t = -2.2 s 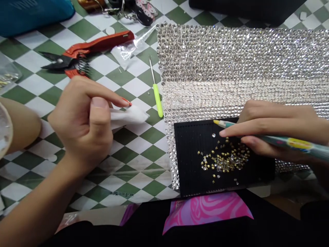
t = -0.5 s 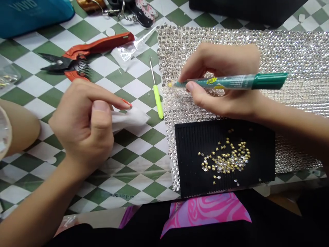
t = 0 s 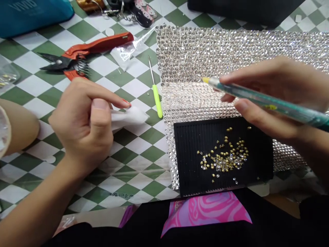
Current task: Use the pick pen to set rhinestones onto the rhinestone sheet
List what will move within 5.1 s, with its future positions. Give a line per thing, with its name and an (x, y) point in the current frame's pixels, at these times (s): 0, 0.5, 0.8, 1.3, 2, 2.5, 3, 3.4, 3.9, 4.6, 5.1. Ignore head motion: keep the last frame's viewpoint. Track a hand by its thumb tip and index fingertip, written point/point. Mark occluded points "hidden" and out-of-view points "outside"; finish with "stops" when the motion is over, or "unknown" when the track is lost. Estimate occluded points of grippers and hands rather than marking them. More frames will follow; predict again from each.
green pick pen with yellow tip: (267, 102) (289, 153) (284, 154) (294, 138) (241, 61) (271, 70) (285, 173) (287, 170) (288, 169) (283, 168) (282, 88)
left hand: (101, 101)/(128, 108) (104, 100)/(129, 108) (103, 100)/(128, 108) (105, 101)/(130, 108) (105, 102)/(130, 108) (103, 102)/(129, 109) (103, 102)/(129, 108) (104, 101)/(130, 108) (104, 103)/(129, 109) (106, 101)/(129, 107) (107, 102)/(130, 108)
right hand: (230, 106)/(219, 88) (246, 148)/(244, 145) (241, 147)/(235, 148) (246, 133)/(242, 127) (182, 78)/(183, 82) (200, 89)/(196, 91) (240, 150)/(230, 152) (244, 148)/(232, 155) (249, 148)/(236, 154) (243, 150)/(232, 160) (226, 86)/(211, 96)

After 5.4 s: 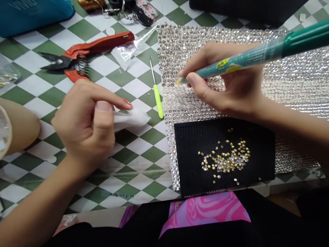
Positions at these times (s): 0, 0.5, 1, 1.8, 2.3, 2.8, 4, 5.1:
green pick pen with yellow tip: (247, 59) (256, 61) (284, 184) (274, 181) (279, 166) (263, 48) hidden (273, 175)
left hand: (104, 102)/(131, 107) (105, 102)/(130, 108) (102, 99)/(127, 106) (107, 102)/(131, 107) (107, 104)/(130, 107) (115, 105)/(126, 114) (124, 105)/(111, 110) (130, 108)/(108, 113)
right hand: (185, 71)/(183, 80) (190, 73)/(188, 83) (238, 158)/(229, 165) (227, 160)/(219, 159) (238, 151)/(226, 148) (204, 54)/(197, 64) unknown

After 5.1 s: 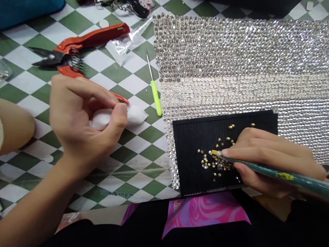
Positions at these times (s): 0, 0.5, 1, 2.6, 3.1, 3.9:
green pick pen with yellow tip: (278, 174) (275, 180) (291, 128) (285, 172) (274, 186) (272, 186)
left hand: (126, 105)/(104, 110) (126, 104)/(105, 110) (125, 103)/(109, 104) (123, 106)/(123, 100) (124, 105)/(124, 100) (130, 116)/(145, 109)
right hand: (233, 158)/(222, 161) (230, 158)/(221, 161) (251, 120)/(231, 122) (238, 157)/(225, 160) (226, 163)/(215, 166) (223, 164)/(214, 164)

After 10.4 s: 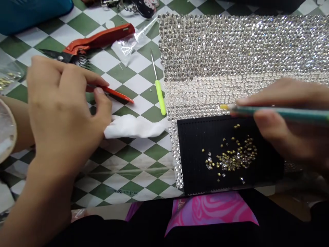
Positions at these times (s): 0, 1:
green pick pen with yellow tip: (283, 113) (293, 142)
right hand: (250, 99)/(230, 97) (254, 131)/(233, 129)

